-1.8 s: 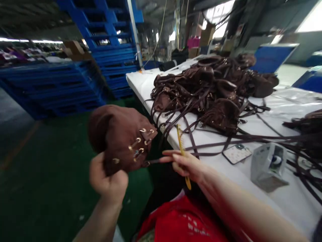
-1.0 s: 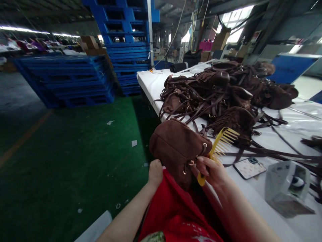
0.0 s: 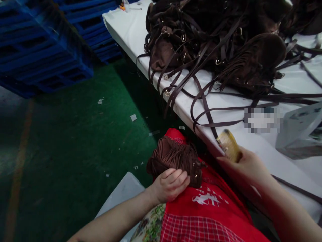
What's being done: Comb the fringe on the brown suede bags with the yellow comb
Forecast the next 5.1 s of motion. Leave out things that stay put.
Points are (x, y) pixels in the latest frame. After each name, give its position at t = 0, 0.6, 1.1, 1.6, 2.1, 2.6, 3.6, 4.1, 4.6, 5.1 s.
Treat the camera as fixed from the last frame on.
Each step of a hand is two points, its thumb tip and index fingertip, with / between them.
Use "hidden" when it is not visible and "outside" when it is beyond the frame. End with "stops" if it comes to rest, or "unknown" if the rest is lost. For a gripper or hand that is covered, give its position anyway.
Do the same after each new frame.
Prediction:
yellow wide-tooth comb: (230, 147) (181, 164) (177, 171) (177, 167) (188, 148) (185, 145) (184, 147) (188, 144) (196, 136) (186, 141)
left hand: (183, 186)/(190, 181) (178, 185)/(185, 182) (177, 184)/(182, 181) (175, 184)/(180, 181) (175, 184)/(179, 181) (181, 168)/(185, 172) (178, 175)/(180, 165) (180, 172)/(183, 172) (179, 177)/(182, 168) (171, 177)/(176, 169)
right hand: (216, 160)/(217, 150) (192, 173)/(185, 164) (187, 171)/(190, 175) (187, 172)/(190, 175) (195, 155)/(195, 156) (192, 153)/(189, 148) (192, 154)/(190, 147) (194, 151)/(193, 150) (198, 145)/(200, 151) (189, 146)/(191, 149)

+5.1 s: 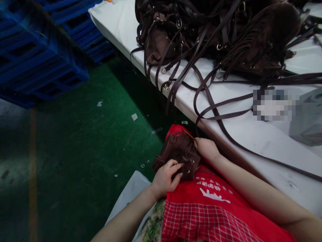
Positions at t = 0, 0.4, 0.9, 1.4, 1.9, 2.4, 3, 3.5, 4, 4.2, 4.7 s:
yellow wide-tooth comb: (191, 136) (190, 133) (190, 132) (190, 145) (188, 152) (200, 140) (189, 143) (194, 144) (196, 132) (189, 151) (189, 147)
left hand: (180, 175)/(183, 166) (182, 140)/(174, 132) (194, 157)/(193, 160) (190, 158)/(173, 139) (195, 164)/(177, 140) (193, 167)/(183, 143) (189, 155)/(188, 159) (186, 153)/(186, 157) (186, 156)/(186, 160) (185, 156)/(185, 158) (187, 157)/(188, 161)
right hand: (195, 141)/(197, 144) (195, 140)/(194, 137) (193, 139)/(194, 144) (198, 152)/(201, 158) (201, 157)/(198, 156) (206, 146)/(207, 148) (194, 148)/(197, 152) (201, 151)/(203, 158) (202, 140)/(204, 147) (196, 157)/(199, 161) (198, 155)/(198, 157)

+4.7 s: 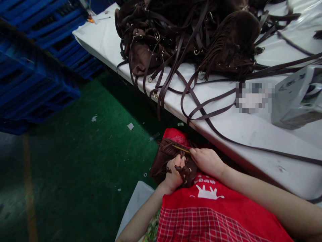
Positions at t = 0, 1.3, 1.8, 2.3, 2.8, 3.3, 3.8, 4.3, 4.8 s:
yellow wide-tooth comb: (183, 149) (184, 154) (187, 144) (194, 131) (190, 144) (183, 147) (188, 132) (185, 155) (189, 149)
left hand: (182, 159)/(184, 162) (197, 170)/(168, 148) (193, 167)/(176, 147) (189, 156)/(190, 157) (189, 151)/(190, 157) (190, 160)/(193, 162) (196, 172)/(197, 173) (187, 165)/(187, 163) (182, 166)/(186, 164)
right hand: (192, 155)/(193, 157) (198, 160)/(193, 156) (194, 148)/(195, 151) (198, 139)/(199, 144) (196, 152)/(194, 151) (193, 154)/(189, 148) (194, 141)/(196, 145) (195, 157)/(197, 160) (203, 154)/(198, 150)

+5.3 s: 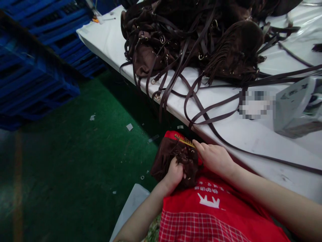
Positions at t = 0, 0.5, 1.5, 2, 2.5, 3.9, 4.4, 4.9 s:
brown suede fringed bag: (176, 162) (178, 159) (174, 158) (173, 160) (172, 161) (169, 158) (175, 159) (171, 161)
yellow wide-tooth comb: (187, 142) (187, 135) (203, 135) (180, 152) (181, 147) (187, 135) (192, 139) (178, 146)
right hand: (200, 150)/(194, 141) (193, 142)/(195, 144) (208, 140)/(204, 147) (188, 158)/(189, 159) (188, 155)/(192, 162) (192, 144)/(191, 149) (195, 146)/(194, 153) (189, 154)/(183, 153)

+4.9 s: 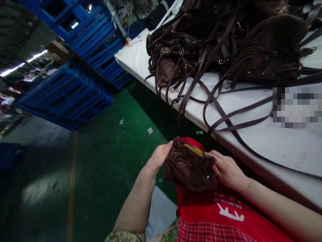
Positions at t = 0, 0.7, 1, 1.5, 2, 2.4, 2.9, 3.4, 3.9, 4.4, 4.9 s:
brown suede fringed bag: (189, 166) (179, 172) (193, 179) (188, 180) (187, 178) (184, 180) (183, 177) (179, 161) (183, 163) (203, 180) (189, 191)
yellow wide-tooth comb: (196, 151) (208, 138) (196, 157) (212, 150) (200, 165) (204, 163) (211, 148) (209, 146) (193, 145) (205, 139) (207, 140)
left hand: (175, 142)/(180, 151) (165, 174)/(155, 188) (178, 172)/(171, 184) (171, 178)/(164, 190) (168, 175)/(172, 175) (165, 180)/(166, 186) (163, 175)/(165, 183) (183, 177)/(185, 180) (201, 198)/(199, 201) (194, 170)/(195, 164) (184, 171)/(189, 161)
right hand: (208, 161)/(202, 160) (213, 146)/(213, 154) (205, 168)/(201, 172) (219, 157)/(219, 160) (210, 175)/(206, 173) (211, 169)/(211, 171) (220, 160)/(217, 161) (212, 155)/(210, 157) (197, 158)/(196, 147) (205, 154)/(200, 152) unknown

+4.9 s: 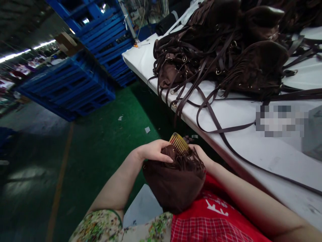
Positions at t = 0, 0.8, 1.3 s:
brown suede fringed bag: (175, 177) (188, 179) (188, 180)
yellow wide-tooth comb: (197, 139) (199, 140) (196, 165)
left hand: (173, 160)/(178, 154) (181, 159)/(183, 154) (175, 158)/(180, 160)

